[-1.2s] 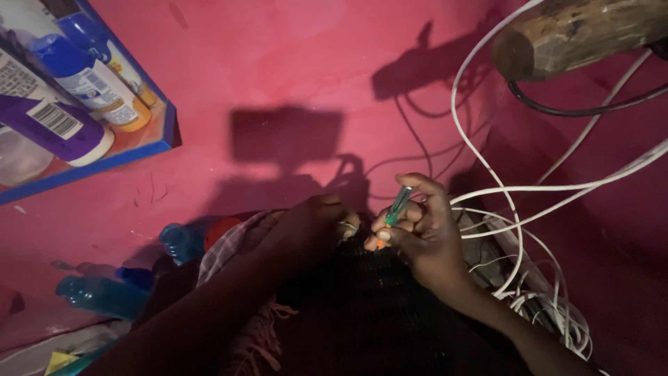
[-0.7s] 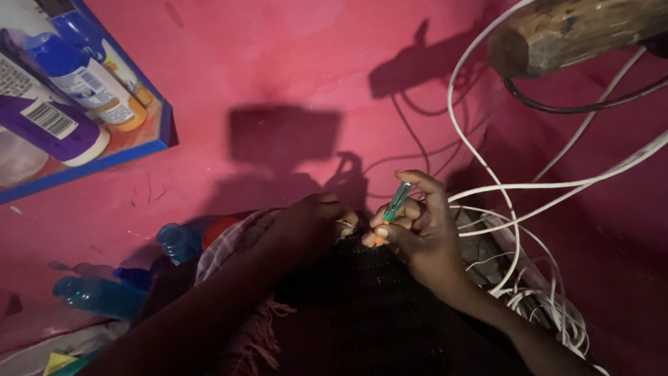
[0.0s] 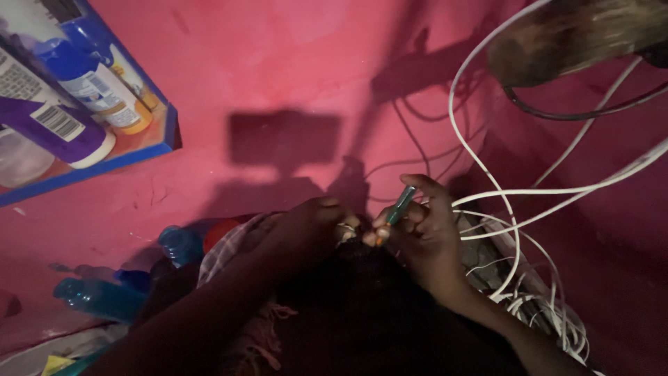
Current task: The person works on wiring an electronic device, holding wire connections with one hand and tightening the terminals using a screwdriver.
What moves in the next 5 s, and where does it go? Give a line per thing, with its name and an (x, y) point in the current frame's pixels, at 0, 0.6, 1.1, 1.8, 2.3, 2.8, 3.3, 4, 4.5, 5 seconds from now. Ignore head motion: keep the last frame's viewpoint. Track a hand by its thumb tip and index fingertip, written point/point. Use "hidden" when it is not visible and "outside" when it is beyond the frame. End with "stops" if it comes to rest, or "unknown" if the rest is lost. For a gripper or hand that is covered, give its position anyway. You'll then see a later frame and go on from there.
green tester screwdriver: (399, 208) (394, 208) (399, 204) (397, 200) (397, 201) (362, 198) (344, 200) (350, 202) stops
left hand: (340, 237)/(340, 226) (347, 251)/(348, 246) (346, 237)/(356, 228) (345, 235)/(353, 228) (344, 236)/(353, 231) (329, 229)/(333, 218) stops
right hand: (382, 228)/(403, 178) (380, 231)/(402, 177) (385, 227)/(407, 172) (381, 224)/(402, 167) (381, 222)/(405, 167) (350, 220)/(363, 173) (341, 228)/(336, 172) (342, 223)/(343, 182) (344, 226)/(346, 185) (340, 230)/(345, 186)

